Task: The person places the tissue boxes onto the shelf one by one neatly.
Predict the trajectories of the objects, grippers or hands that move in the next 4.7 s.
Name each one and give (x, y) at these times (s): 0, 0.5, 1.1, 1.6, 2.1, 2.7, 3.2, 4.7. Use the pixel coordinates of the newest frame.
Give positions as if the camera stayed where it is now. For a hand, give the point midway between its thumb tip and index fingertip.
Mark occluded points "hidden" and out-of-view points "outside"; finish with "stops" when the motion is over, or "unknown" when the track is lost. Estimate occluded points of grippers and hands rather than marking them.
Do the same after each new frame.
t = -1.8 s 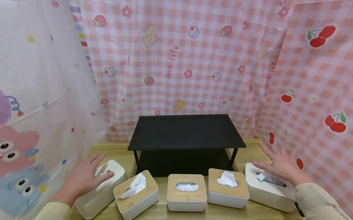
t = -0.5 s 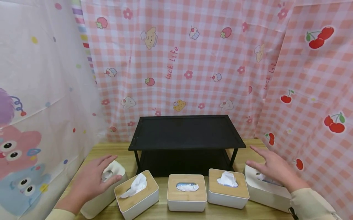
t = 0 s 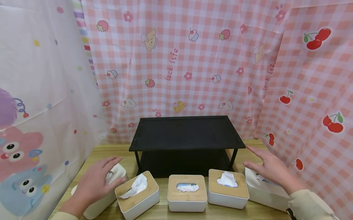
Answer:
left hand: (126, 166) (129, 169) (133, 173) (135, 174) (138, 177) (139, 180) (138, 179) (131, 187)
right hand: (241, 152) (240, 153) (234, 159) (227, 161) (219, 166) (206, 170) (193, 175) (159, 188)

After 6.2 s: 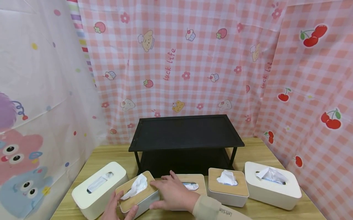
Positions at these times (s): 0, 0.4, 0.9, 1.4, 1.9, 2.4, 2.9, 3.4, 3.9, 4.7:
white tissue box with wooden lid: (137, 194) (137, 194) (138, 194) (138, 193) (140, 187) (145, 180) (148, 176) (153, 172) (155, 169) (155, 166)
left hand: (132, 194) (129, 195) (131, 195) (133, 192) (136, 184) (139, 177) (142, 170) (144, 167) (147, 163) (147, 159)
right hand: (150, 191) (151, 188) (151, 187) (152, 187) (153, 183) (157, 177) (160, 174) (163, 170) (165, 168) (167, 163)

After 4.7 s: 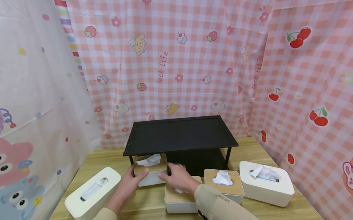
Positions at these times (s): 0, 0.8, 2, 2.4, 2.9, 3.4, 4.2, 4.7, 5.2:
left hand: (142, 163) (140, 164) (141, 164) (142, 163) (142, 163) (142, 163) (149, 173) (159, 184) (164, 192)
right hand: (163, 166) (165, 164) (163, 164) (162, 164) (161, 164) (162, 164) (176, 167) (185, 172) (189, 182)

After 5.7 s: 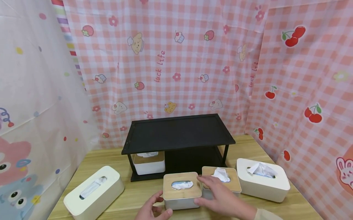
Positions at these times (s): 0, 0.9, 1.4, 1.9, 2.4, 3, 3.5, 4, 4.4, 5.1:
white tissue box with wooden lid: (182, 191) (180, 190) (170, 187) (169, 187) (170, 186) (173, 185) (173, 183) (177, 177) (178, 173) (181, 169)
left hand: (167, 194) (165, 194) (157, 192) (157, 189) (156, 187) (159, 186) (160, 182) (163, 175) (166, 168) (169, 165)
right hand: (194, 185) (189, 193) (179, 191) (181, 181) (182, 182) (185, 182) (184, 181) (187, 179) (186, 172) (188, 167)

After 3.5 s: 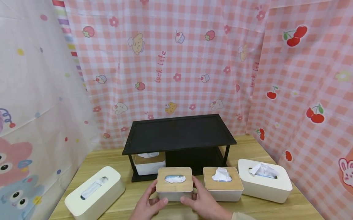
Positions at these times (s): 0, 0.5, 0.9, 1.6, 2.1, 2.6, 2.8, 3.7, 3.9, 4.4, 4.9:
white tissue box with wooden lid: (174, 184) (178, 178) (179, 174) (182, 170) (182, 166) (181, 164) stops
left hand: (161, 183) (164, 176) (167, 169) (170, 166) (172, 166) (171, 164) (171, 164) (172, 167) (172, 167) stops
right hand: (185, 182) (187, 179) (186, 173) (189, 168) (190, 162) stops

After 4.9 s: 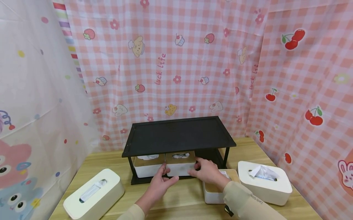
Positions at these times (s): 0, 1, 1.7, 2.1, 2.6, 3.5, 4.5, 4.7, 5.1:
left hand: (171, 166) (171, 164) (171, 164) (172, 165) (173, 165) (180, 171) (195, 185) (198, 187) (201, 190)
right hand: (190, 162) (190, 162) (189, 161) (190, 161) (191, 161) (193, 163) (207, 164) (209, 164) (212, 167)

